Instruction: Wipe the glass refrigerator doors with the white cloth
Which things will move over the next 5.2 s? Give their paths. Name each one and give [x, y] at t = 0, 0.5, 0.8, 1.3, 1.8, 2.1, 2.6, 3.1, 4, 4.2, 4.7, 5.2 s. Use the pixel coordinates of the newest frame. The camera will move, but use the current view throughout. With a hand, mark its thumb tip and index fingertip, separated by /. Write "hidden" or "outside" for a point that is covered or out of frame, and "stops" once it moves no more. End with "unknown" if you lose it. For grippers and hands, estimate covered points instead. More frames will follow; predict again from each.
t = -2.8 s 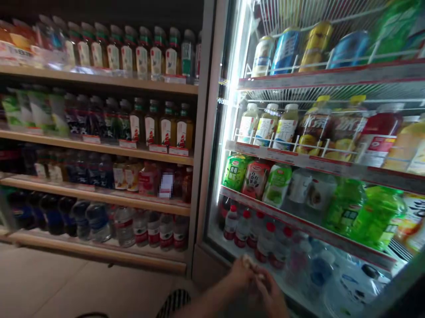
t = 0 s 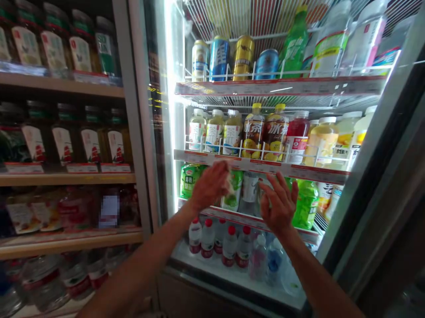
white cloth: [225, 179] [188, 166] [233, 194] [215, 185] [241, 177] [232, 176] [253, 194] [243, 205] [199, 212] [197, 168] [177, 197] [217, 211]
left hand: [223, 187]/[225, 170] [201, 182]/[198, 168] [225, 203]/[229, 188] [218, 200]/[222, 187] [240, 197]/[244, 180] [220, 207]/[212, 184] [224, 203]/[214, 185] [223, 206]/[216, 189] [182, 220]/[177, 204] [170, 222]/[166, 206] [168, 217]/[163, 200] [204, 215]/[204, 199]
right hand: [266, 195]/[259, 187] [267, 197]/[259, 191] [267, 199]/[259, 193] [266, 200]/[258, 192] [246, 200]/[242, 181] [226, 197]/[223, 183] [252, 210]/[250, 197] [252, 220]/[245, 208] [208, 221]/[195, 210] [198, 198]/[189, 186] [184, 212]/[174, 201] [228, 220]/[218, 210]

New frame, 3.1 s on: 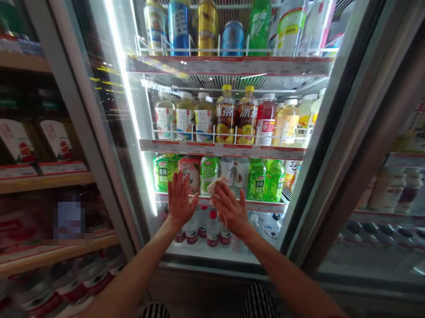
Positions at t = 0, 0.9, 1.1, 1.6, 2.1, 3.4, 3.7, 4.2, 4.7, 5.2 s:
white cloth: [218, 188] [174, 202] [166, 157] [147, 190] [192, 198] [278, 218] [241, 201] [206, 204] [184, 177] [143, 173]
left hand: [198, 193]/[188, 176] [157, 213]/[149, 197] [145, 217]/[137, 201] [141, 212]/[132, 195] [179, 204]/[177, 188] [234, 225]/[242, 210] [218, 219]/[224, 204] [192, 214]/[191, 197] [165, 215]/[159, 198] [138, 211]/[127, 194]
right hand: [227, 201]/[219, 191] [184, 209]/[169, 201] [171, 188]/[159, 177] [158, 204]/[143, 195] [204, 205]/[193, 197] [280, 224]/[273, 212] [251, 213]/[241, 204] [218, 209]/[205, 202] [190, 203]/[176, 193] [155, 200]/[140, 191]

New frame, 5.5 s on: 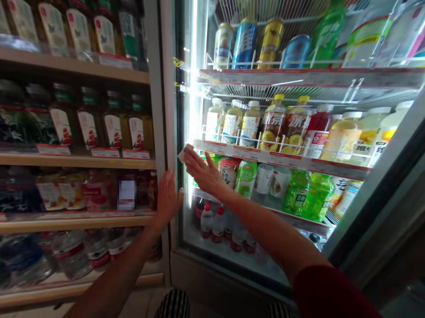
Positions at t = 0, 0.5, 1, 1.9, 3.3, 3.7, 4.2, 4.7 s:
white cloth: [187, 155] [202, 123] [257, 122] [316, 118] [274, 75] [246, 93] [192, 90] [209, 96]
left hand: [182, 189]/[176, 173] [193, 157]/[188, 139] [222, 146]/[219, 126] [255, 145]/[256, 121] [279, 99]/[289, 65] [247, 113]/[254, 86] [216, 106]/[211, 85] [226, 121]/[226, 97]
right hand: [195, 180]/[184, 170] [208, 144]/[197, 130] [264, 142]/[257, 125] [321, 140]/[321, 117] [348, 113]/[378, 80] [307, 108]/[319, 78] [304, 113]/[314, 83] [305, 115]/[311, 86]

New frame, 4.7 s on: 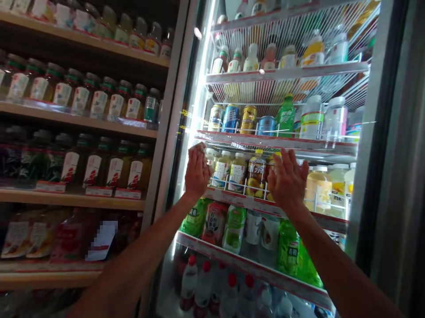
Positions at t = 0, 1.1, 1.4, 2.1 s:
white cloth: [199, 155] [214, 177] [242, 197] [193, 186]
left hand: [212, 172]/[211, 156] [216, 193]/[217, 178] [232, 207]/[237, 192] [207, 203]/[203, 188]
right hand: [273, 172]/[273, 153] [270, 182]/[269, 164] [270, 183]/[269, 166] [273, 193]/[273, 175]

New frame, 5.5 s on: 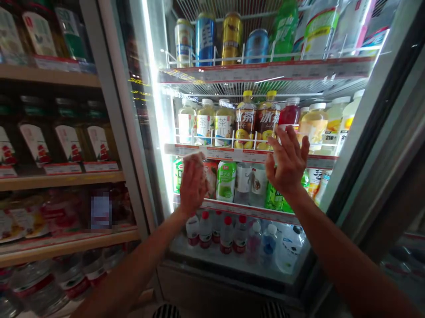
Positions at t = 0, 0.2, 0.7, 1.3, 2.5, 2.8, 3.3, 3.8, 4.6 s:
white cloth: [195, 164] [176, 154] [190, 136] [235, 148] [259, 181] [335, 189] [270, 192] [223, 200] [173, 188]
left hand: [202, 184]/[201, 170] [193, 173]/[189, 157] [209, 160]/[202, 139] [243, 171]/[238, 148] [213, 184]/[203, 165] [215, 198]/[206, 182] [215, 202]/[207, 187] [206, 216]/[202, 200] [165, 214]/[156, 198]
right hand: [269, 156]/[265, 135] [269, 156]/[265, 136] [269, 158]/[265, 139] [250, 167]/[244, 148] [260, 199]/[257, 184] [303, 203]/[320, 189] [269, 210]/[266, 195] [233, 214]/[219, 204] [183, 205]/[172, 198]

